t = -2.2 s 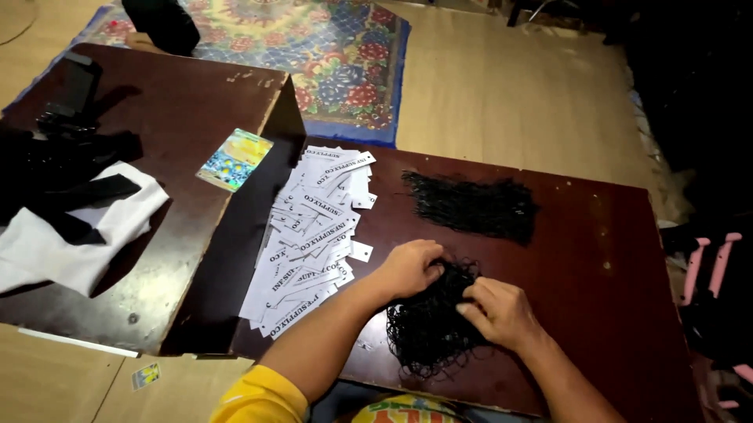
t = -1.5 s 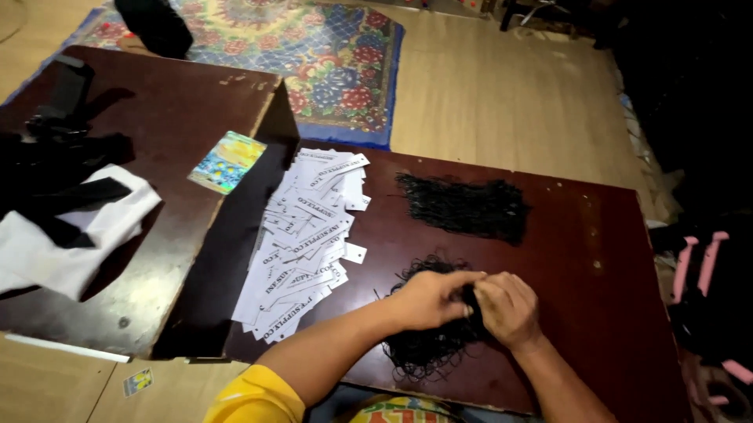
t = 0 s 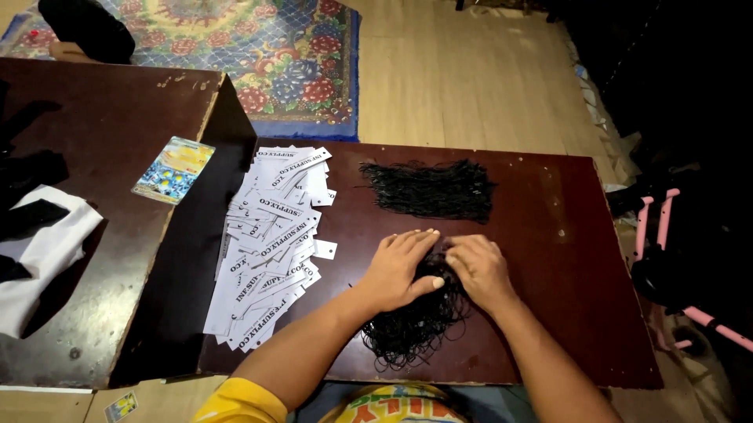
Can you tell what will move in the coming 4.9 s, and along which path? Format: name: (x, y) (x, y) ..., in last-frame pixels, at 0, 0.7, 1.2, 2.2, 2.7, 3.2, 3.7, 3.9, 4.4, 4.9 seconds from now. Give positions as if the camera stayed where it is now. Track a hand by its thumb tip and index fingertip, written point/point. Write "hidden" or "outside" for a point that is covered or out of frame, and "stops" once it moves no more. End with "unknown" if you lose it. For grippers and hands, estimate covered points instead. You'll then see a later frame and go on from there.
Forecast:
thin black string: hidden (446, 250) (435, 230) (434, 230) (431, 230) (430, 216) hidden hidden hidden hidden
thin black string: hidden hidden hidden hidden hidden hidden hidden hidden (453, 264) (435, 227)
left hand: (443, 285)/(436, 236) (437, 273)/(437, 274) (388, 230)/(379, 230) (374, 239)/(380, 230) (382, 244)/(381, 223) (385, 235)/(378, 209) (395, 234)/(401, 214) (403, 240)/(412, 226) (440, 276)/(443, 267) (386, 226)/(383, 228)
right hand: (446, 256)/(448, 255) (464, 249)/(464, 245) (490, 236)/(490, 231) (497, 241)/(487, 237) (489, 242)/(483, 236) (474, 242)/(482, 225) (447, 267)/(448, 264) (450, 261)/(454, 262) (469, 251)/(468, 249) (490, 236)/(482, 231)

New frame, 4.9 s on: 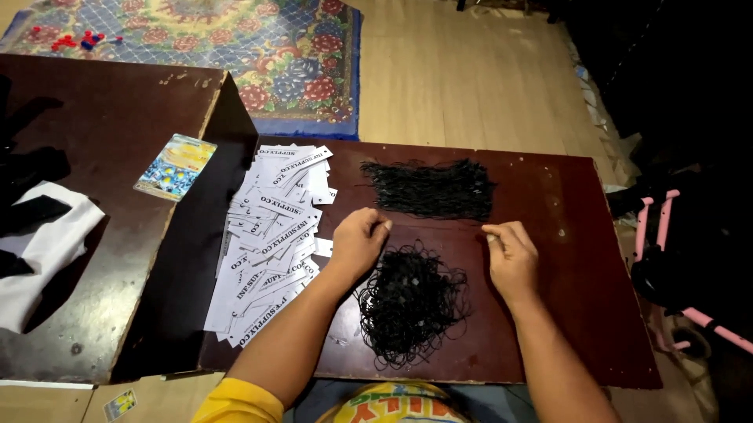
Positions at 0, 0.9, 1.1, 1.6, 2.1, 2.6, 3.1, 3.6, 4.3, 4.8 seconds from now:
thin black string: hidden hidden hidden hidden hidden hidden hidden (420, 249) (431, 255) (442, 261)
left hand: (388, 224)/(384, 226) (383, 229)/(374, 227) (377, 225)/(371, 224) (380, 242)/(379, 226) (389, 236)/(380, 210) (404, 247)/(391, 246) (415, 287)/(411, 277) (411, 266)/(419, 261) (420, 265)/(427, 257) (436, 267)/(442, 256)
right hand: (491, 235)/(483, 230) (482, 237)/(476, 234) (492, 235)/(487, 228) (487, 244)/(478, 241) (472, 243)/(483, 225) (477, 242)/(483, 223) (477, 244)/(481, 225) (478, 243)/(481, 226) (463, 253)/(459, 241) (442, 263)/(444, 259)

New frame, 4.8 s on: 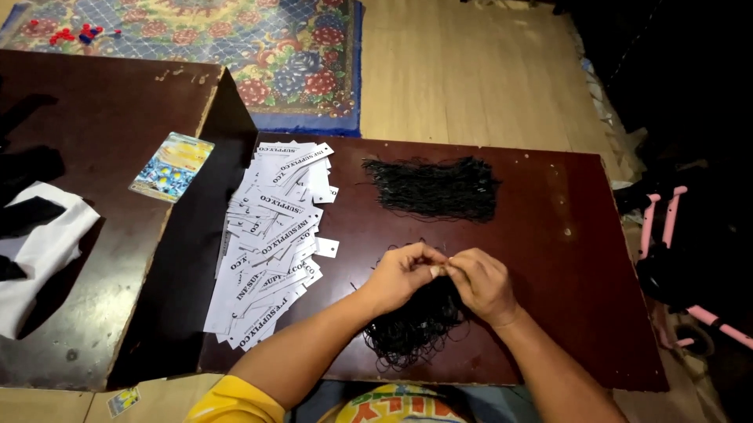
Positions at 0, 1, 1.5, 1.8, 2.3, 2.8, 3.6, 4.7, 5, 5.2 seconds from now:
thin black string: (445, 263) (447, 251) (444, 248) (444, 246) (444, 245) (445, 245) (446, 236) (440, 230) (436, 230) (434, 232)
left hand: (439, 269)/(445, 258) (429, 264)/(430, 264) (425, 260)/(425, 259) (426, 259)/(426, 260) (422, 255)/(422, 258) (423, 260)/(426, 257) (411, 239)/(412, 240) (388, 226)/(383, 226) (382, 224)/(373, 225) (383, 229)/(373, 228)
right hand: (445, 266)/(447, 262) (473, 243)/(475, 243) (471, 245)/(473, 243) (473, 243)/(475, 243) (476, 242)/(479, 241) (476, 242)/(479, 240) (487, 237)/(489, 236) (497, 234)/(498, 230) (490, 237)/(492, 233) (486, 241)/(487, 234)

